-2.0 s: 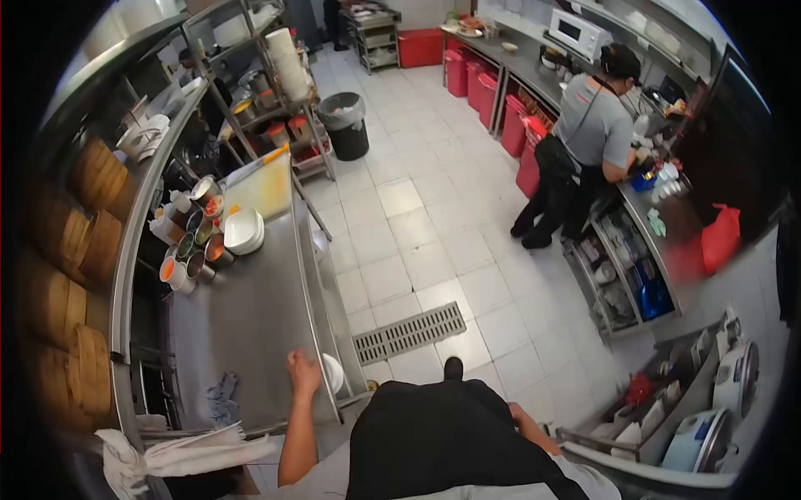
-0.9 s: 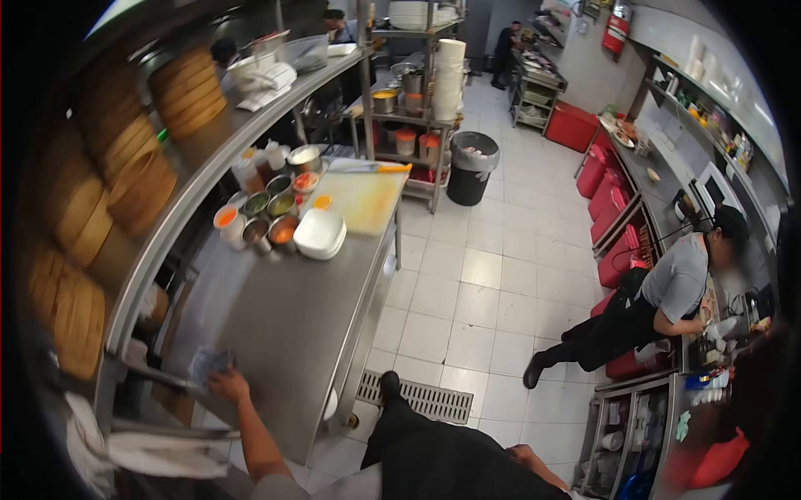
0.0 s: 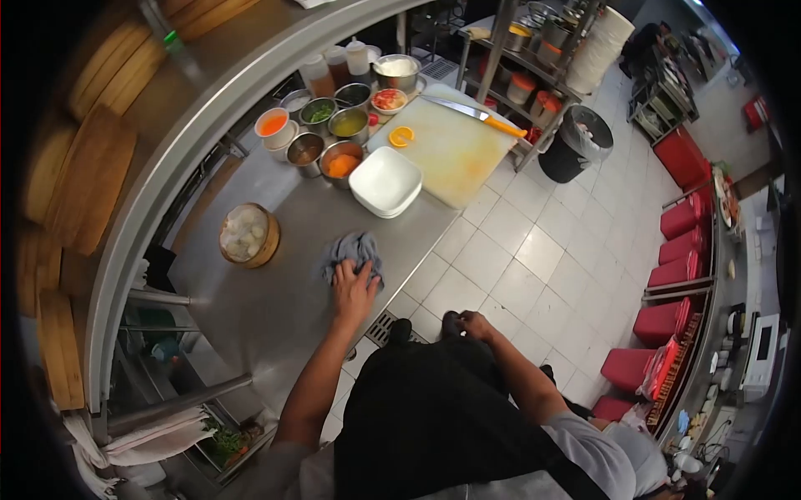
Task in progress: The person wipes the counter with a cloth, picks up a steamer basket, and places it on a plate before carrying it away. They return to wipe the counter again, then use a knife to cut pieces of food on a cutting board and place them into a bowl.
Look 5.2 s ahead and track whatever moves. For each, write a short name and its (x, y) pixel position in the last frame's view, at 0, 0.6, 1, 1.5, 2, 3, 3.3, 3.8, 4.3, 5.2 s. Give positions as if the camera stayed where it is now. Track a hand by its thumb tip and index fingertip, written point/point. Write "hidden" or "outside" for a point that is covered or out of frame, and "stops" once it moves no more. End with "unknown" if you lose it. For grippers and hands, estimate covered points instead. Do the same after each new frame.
blue-gray cloth: (353, 256) (325, 281) (274, 344) (273, 358) stops
bamboo steamer basket with dumplings: (249, 235) (249, 235) (249, 235) (249, 235) (249, 235) (248, 235) (249, 250) (377, 321) (568, 376) (674, 366)
round white plate: (333, 353) (333, 353) (333, 353) hidden hidden (380, 340) (452, 328) (479, 350) (552, 378) (664, 365)
left hand: (374, 281)/(367, 266) (326, 307)/(316, 291) (276, 357)/(269, 357) (225, 311)/(229, 314) (217, 279)/(219, 282) (236, 252)/(246, 259) (238, 267)/(245, 268) (333, 328)/(337, 319) (540, 364)/(538, 351) (660, 343)/(659, 340)
right hand: (456, 321)/(458, 320) (448, 308)/(445, 308) (367, 335)/(366, 332) (327, 342)/(326, 332) (318, 339)/(317, 329) (392, 319)/(393, 307) (474, 325)/(474, 323) (502, 336)/(496, 330) (570, 368)/(560, 360) (649, 377)/(641, 373)

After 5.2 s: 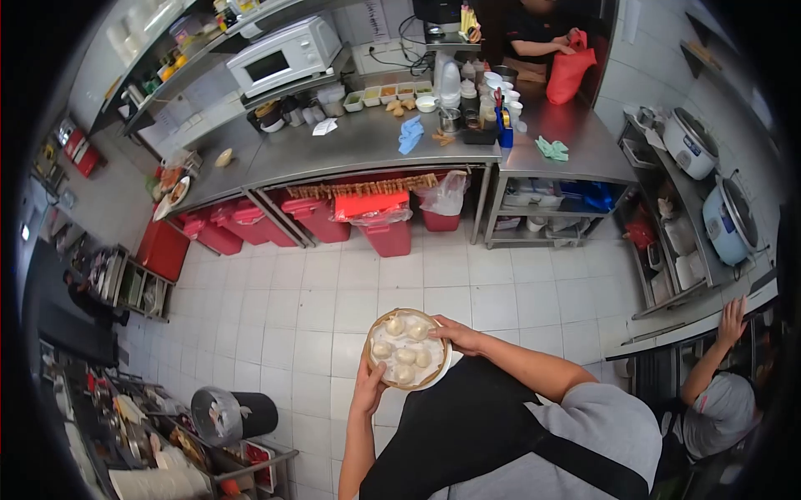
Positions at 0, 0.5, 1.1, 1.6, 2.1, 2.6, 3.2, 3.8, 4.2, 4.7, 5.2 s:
bamboo steamer basket with dumplings: (407, 349) (386, 246) (369, 133) (362, 118) (354, 118) hidden hidden hidden hidden hidden hidden
round white plate: (412, 356) (386, 251) (368, 140) (361, 126) (356, 127) hidden hidden hidden hidden hidden hidden
left hand: (384, 363)/(374, 343) (343, 302)/(342, 296) (398, 369)/(393, 375) (369, 364)/(373, 371) (409, 380)/(415, 385) (460, 439)/(461, 434) (455, 424)/(459, 426) (444, 476)/(446, 475) outside outside outside
right hand: (429, 334)/(422, 325) (416, 246)/(409, 244) (389, 138)/(394, 140) (379, 118)/(385, 123) (326, 219)/(321, 220) (342, 342)/(339, 344) (324, 399)/(325, 397) (331, 495)/(332, 496) (317, 419)/(314, 416) outside/(375, 499) outside

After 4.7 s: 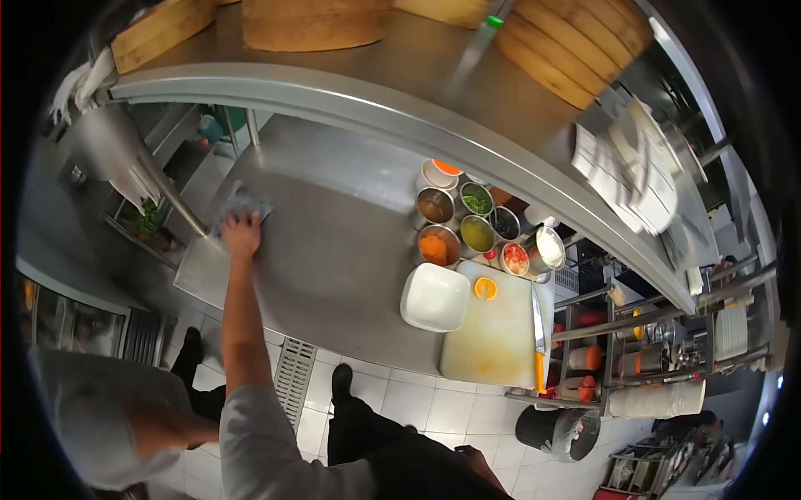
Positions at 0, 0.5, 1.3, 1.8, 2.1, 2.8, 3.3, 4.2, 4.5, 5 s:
blue-gray cloth: (242, 211) (363, 319) (366, 161) (288, 195) (390, 149) (260, 194) (327, 272) (161, 136) (219, 227) (351, 293)
left hand: (260, 216)/(244, 212) (377, 341)/(373, 323) (189, 255)/(179, 251) (189, 257)/(182, 256) (190, 258)/(183, 258) (192, 257)/(186, 258) (193, 258)/(188, 258) (196, 259)/(191, 261) (195, 258)/(189, 259) (143, 221)/(143, 203)
right hand: (455, 454)/(455, 450) (412, 393)/(413, 380) (351, 176)/(356, 165) (294, 197)/(294, 189) (375, 149)/(388, 148) (257, 197)/(253, 183) (328, 297)/(321, 280) (133, 146)/(153, 125) (211, 255)/(213, 232) (330, 323)/(342, 298)

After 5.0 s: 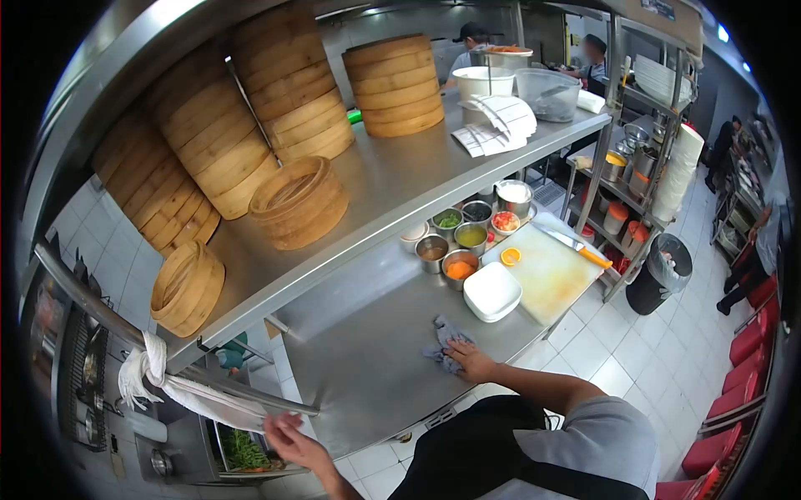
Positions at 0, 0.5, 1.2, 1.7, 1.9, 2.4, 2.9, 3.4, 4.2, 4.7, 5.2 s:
blue-gray cloth: (446, 346) (467, 330) (477, 337) (473, 338) (471, 336) (472, 336) (470, 338) (473, 343) (459, 348) (477, 339) (461, 353)
small dark empty bamboo steamer: (298, 203) (298, 203) (298, 203) (298, 203) (298, 203) (305, 205) (151, 202) (168, 249) hidden hidden hidden
left hand: (282, 424)/(268, 416) (397, 138)/(370, 83) (422, 59)/(371, 40) (401, 69)/(353, 55) (369, 82)/(332, 60) (310, 228)/(290, 208) (154, 226)/(132, 219) (155, 275)/(129, 243) (465, 378)/(449, 360) (488, 361)/(472, 339) (440, 380)/(430, 363)
right hand: (454, 376)/(444, 354) (474, 367)/(463, 345) (482, 366)/(475, 346) (482, 367)/(475, 348) (481, 367)/(475, 347) (482, 367)/(474, 347) (481, 365)/(474, 347) (482, 365)/(475, 347) (494, 380)/(488, 370) (549, 376)/(544, 371) (507, 405)/(505, 399)

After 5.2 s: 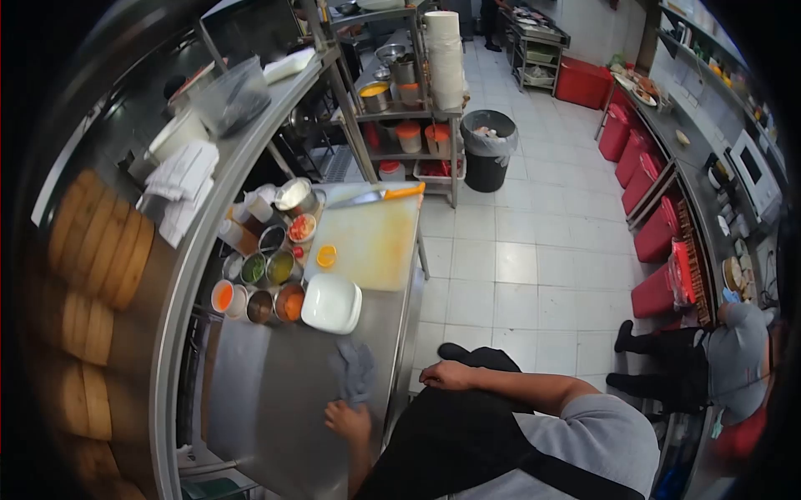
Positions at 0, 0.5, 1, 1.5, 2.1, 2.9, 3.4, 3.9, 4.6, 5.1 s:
blue-gray cloth: (355, 372) (332, 386) (356, 386) (325, 441) (380, 302) (396, 306) (385, 323) (381, 304) (343, 378) (381, 339)
left hand: (361, 408)/(340, 402) (352, 416)/(330, 397) (376, 414)/(358, 403) (354, 445)/(336, 438) (405, 308)/(394, 295) (393, 317)/(387, 303) (391, 334)/(373, 316) (398, 316)/(371, 299) (352, 400)/(331, 389) (391, 347)/(368, 335)
right hand: (429, 383)/(424, 379) (444, 414)/(439, 408) (487, 432)/(483, 427) (527, 425)/(523, 422) (514, 390)/(513, 388) (532, 403)/(531, 401) (525, 415)/(525, 413) (519, 419)/(519, 419) (525, 402)/(523, 406) (526, 386)/(527, 386)

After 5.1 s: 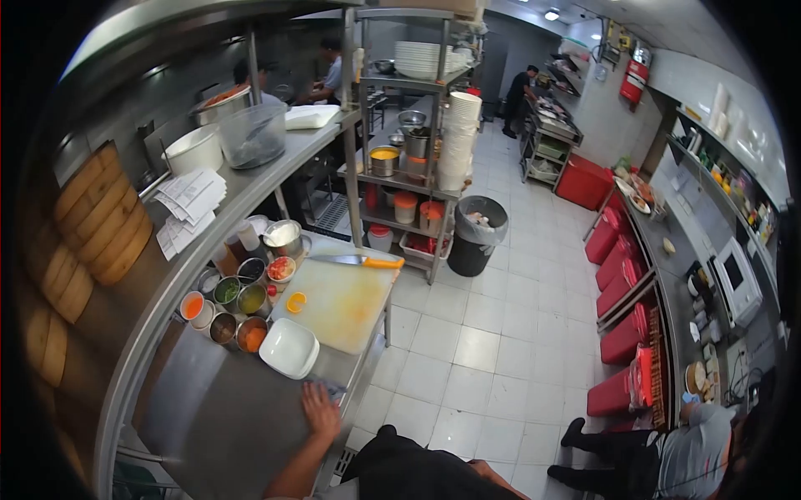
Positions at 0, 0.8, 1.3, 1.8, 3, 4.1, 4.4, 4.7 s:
blue-gray cloth: (328, 392) (351, 370) (280, 463) (242, 415) (282, 431) (259, 421) stops
left hand: (335, 403)/(317, 386) (355, 386)/(350, 373) (292, 464)/(281, 469) (257, 427)/(243, 420) (283, 441)/(279, 427) (278, 427)/(261, 419) stops
right hand: (460, 466)/(462, 466) (459, 387)/(460, 388) (468, 372)/(466, 373) (447, 393)/(449, 395) (436, 469)/(441, 465) (459, 496)/(462, 495) (461, 492)/(465, 491) (462, 490)/(467, 488)

